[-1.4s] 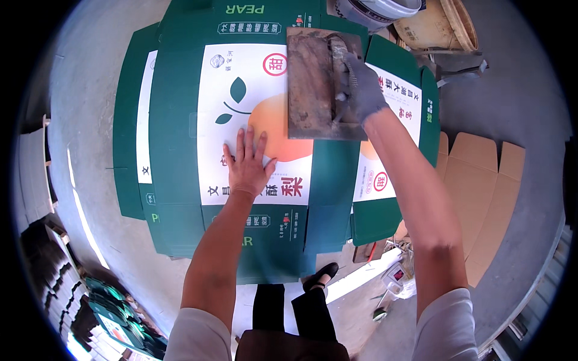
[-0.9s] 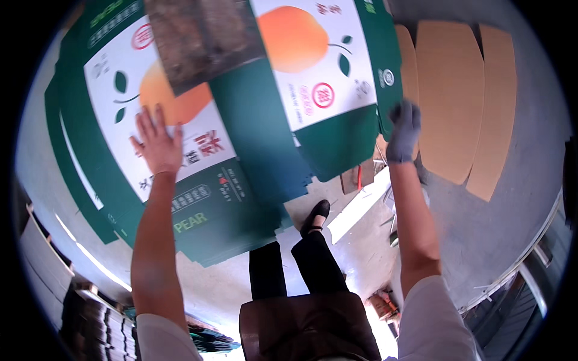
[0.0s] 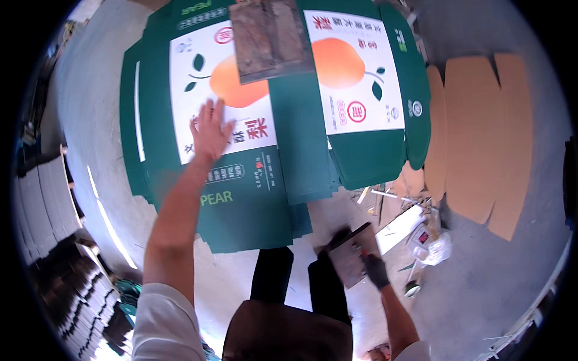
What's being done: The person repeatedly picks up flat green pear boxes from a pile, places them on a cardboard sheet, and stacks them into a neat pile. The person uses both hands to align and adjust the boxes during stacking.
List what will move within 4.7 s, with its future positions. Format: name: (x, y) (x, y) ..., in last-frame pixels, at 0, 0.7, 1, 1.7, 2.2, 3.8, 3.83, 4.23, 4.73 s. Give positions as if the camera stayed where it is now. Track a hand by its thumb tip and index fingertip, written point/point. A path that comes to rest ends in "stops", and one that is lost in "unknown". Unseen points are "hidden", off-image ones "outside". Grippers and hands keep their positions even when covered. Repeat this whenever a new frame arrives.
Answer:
metal weight plate with red handle: (354, 255) (271, 150) (277, 110) (290, 119) stops
grey metal weight plate with black handle: hidden (183, 220) (183, 220) (183, 220) (183, 220) (188, 284) (185, 287) (143, 239) (152, 63)
left hand: (230, 126)/(219, 104) (228, 347)/(217, 340) (252, 359)/(241, 354) (185, 237)/(176, 224) (186, 152)/(173, 135) (181, 285)/(188, 293) (178, 289)/(185, 297) (130, 239)/(136, 250) (139, 46)/(146, 59)
right hand: (360, 257)/(363, 261) (255, 170)/(271, 156) (256, 124)/(275, 119) (191, 119)/(188, 89) (169, 116)/(167, 96) (166, 116)/(165, 94) (163, 120)/(163, 97) (263, 260)/(268, 235) (303, 272)/(318, 250)

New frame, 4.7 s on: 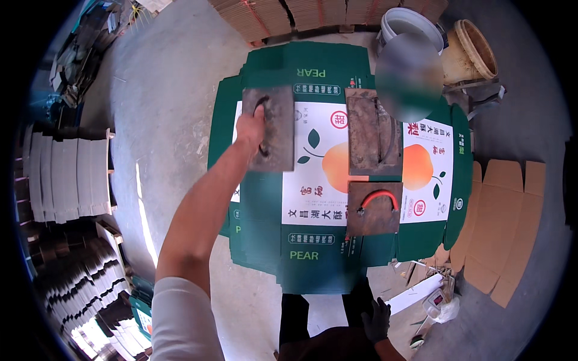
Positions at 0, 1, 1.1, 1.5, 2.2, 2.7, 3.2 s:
grey metal weight plate with black handle: (268, 129) (286, 125) stops
grey metal weight plate with black handle: (202, 209) (202, 209) (202, 209) (202, 209) (204, 207) (205, 264) (210, 293)
left hand: (260, 108)/(264, 123) (284, 177)/(273, 162) (265, 226)/(257, 211) (215, 273)/(209, 264) (205, 210)/(209, 214) (205, 270)/(208, 276) (211, 301)/(214, 309)
right hand: (362, 315)/(374, 301) (338, 313)/(348, 302) (326, 303)/(333, 293) (273, 214)/(286, 205) (272, 203)/(284, 195) (267, 196)/(281, 190) (298, 234)/(297, 231)

